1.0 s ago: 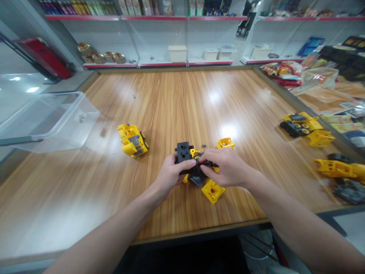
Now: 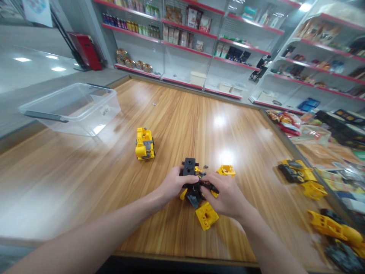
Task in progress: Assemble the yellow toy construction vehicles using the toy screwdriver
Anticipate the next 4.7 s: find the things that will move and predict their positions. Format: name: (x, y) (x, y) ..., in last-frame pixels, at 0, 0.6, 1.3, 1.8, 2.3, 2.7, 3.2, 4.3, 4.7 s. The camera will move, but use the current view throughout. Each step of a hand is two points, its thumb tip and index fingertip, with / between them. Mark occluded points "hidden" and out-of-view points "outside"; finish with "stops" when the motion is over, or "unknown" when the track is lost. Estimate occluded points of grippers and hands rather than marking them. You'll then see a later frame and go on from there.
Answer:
black toy chassis: (189, 170) (190, 170) (188, 166) (182, 171) (180, 173) (182, 177) (183, 186) stops
black wheel with yellow hub: (204, 193) (204, 193) (204, 193) (204, 193) (204, 193) (205, 190) (204, 176) (199, 178) (199, 177)
left hand: (200, 177)/(199, 176) (198, 179)/(198, 169) (193, 169)/(193, 168) (185, 162)/(189, 163) (185, 161)/(189, 166) (189, 165)/(189, 166) (192, 174)/(198, 179) (194, 175)/(198, 176) (198, 176)/(201, 176)
right hand: (204, 188)/(201, 186) (202, 188)/(203, 194) (206, 182)/(209, 191) (207, 190)/(212, 193) (203, 198)/(209, 191) (205, 191)/(210, 192) (206, 184)/(205, 172) (203, 187)/(202, 173) (202, 186)/(201, 173)

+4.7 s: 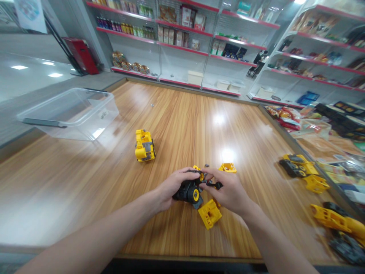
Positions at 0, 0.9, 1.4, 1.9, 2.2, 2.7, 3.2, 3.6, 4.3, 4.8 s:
right hand: (203, 186)/(202, 172) (207, 179)/(205, 178) (203, 181)/(206, 181) (211, 177)/(210, 182) (208, 183)/(208, 185) (207, 183)/(206, 184) (207, 184)/(205, 186) (208, 183)/(207, 183) stops

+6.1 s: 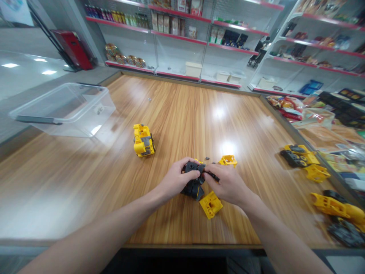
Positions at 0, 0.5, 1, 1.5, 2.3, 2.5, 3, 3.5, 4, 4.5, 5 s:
black toy chassis: (192, 178) (193, 179) (187, 168) (188, 167) (188, 164) (186, 162) (187, 166) (187, 169) (189, 176) stops
black toy screwdriver: (213, 176) (213, 176) (211, 175) (210, 175) (208, 176) (207, 178) (207, 177) (214, 168) (217, 170) stops
black wheel with yellow hub: (201, 169) (202, 169) (194, 161) (190, 155) hidden hidden hidden hidden hidden hidden hidden
black wheel with yellow hub: hidden hidden hidden hidden hidden hidden (200, 172) (203, 163) stops
left hand: (201, 173)/(201, 167) (201, 174)/(202, 167) (194, 164)/(194, 159) (181, 164)/(189, 155) (186, 154)/(192, 156) (183, 154)/(192, 157) (188, 159)/(193, 163) (190, 161)/(195, 166) (197, 169)/(195, 174) (195, 166)/(191, 175) (199, 169)/(197, 160)
right hand: (207, 176)/(207, 179) (206, 175)/(211, 183) (213, 165)/(212, 176) (209, 176)/(204, 175) (205, 177)/(203, 176) (206, 178)/(200, 177) (205, 178)/(200, 176) (208, 168)/(204, 164) (207, 169)/(204, 164) stops

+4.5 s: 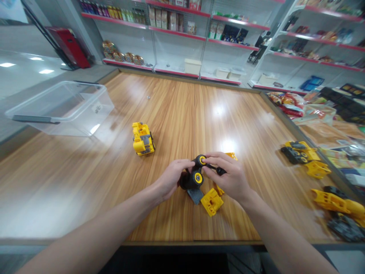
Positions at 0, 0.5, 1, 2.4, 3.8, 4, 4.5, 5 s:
left hand: (195, 163)/(192, 172) (199, 167)/(197, 158) (202, 168)/(204, 160) (196, 167)/(198, 155) (200, 172)/(202, 162) (200, 171)/(202, 162) (199, 172)/(202, 163) (194, 167)/(197, 155)
right hand: (207, 168)/(204, 162) (206, 169)/(205, 162) (212, 166)/(209, 168) (208, 171)/(207, 170) (207, 172)/(208, 177) (207, 172)/(206, 172) (207, 173)/(207, 175) (207, 170)/(209, 178)

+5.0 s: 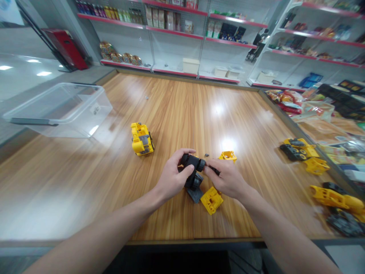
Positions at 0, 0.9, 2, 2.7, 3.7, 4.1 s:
black toy chassis: (192, 169) (192, 171) (196, 170) (198, 161) (199, 150) (186, 151)
black toy screwdriver: (213, 170) (212, 172) (217, 166) (220, 164) (219, 167) (219, 162)
black wheel with yellow hub: (201, 165) (201, 166) (205, 161) (209, 157) (209, 161) (196, 158)
left hand: (193, 166)/(196, 154) (192, 168)/(196, 158) (196, 160)/(195, 153) (195, 158)/(195, 152) (196, 159)/(197, 151) (191, 155)/(191, 151)
right hand: (206, 169)/(208, 176) (207, 172)/(211, 179) (204, 167)/(203, 161) (207, 164)/(208, 156) (211, 168)/(209, 158) (212, 161)/(209, 150)

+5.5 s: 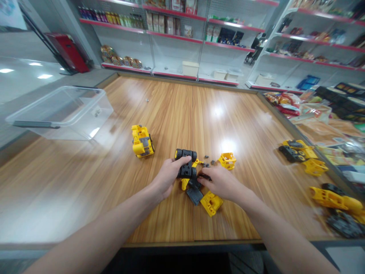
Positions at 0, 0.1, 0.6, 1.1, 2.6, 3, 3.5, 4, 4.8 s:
black toy screwdriver: (206, 177) (205, 177) (206, 175) (213, 165) (237, 152) (229, 158) (216, 170) (213, 179) (209, 178)
yellow toy cab: (228, 161) (228, 161) (228, 161) (228, 161) (228, 161) (226, 160) (200, 179) (189, 157) (187, 155)
yellow toy boom arm: (185, 182) (185, 182) (185, 182) (185, 182) (185, 182) (193, 175) (193, 177) stops
left hand: (191, 156)/(192, 160) (192, 157)/(192, 160) (191, 156)/(192, 160) (190, 156)/(191, 159) (185, 159)/(177, 148) (185, 162)/(182, 149) (207, 185)/(214, 164) (190, 153)/(192, 154) (181, 151)/(191, 154)
right hand: (200, 179)/(204, 181) (200, 180)/(204, 181) (203, 177)/(204, 179) (209, 167)/(207, 167) (233, 150)/(232, 152) (222, 161)/(226, 161) (201, 176)/(204, 170) (211, 188)/(212, 188) (204, 183)/(206, 181)

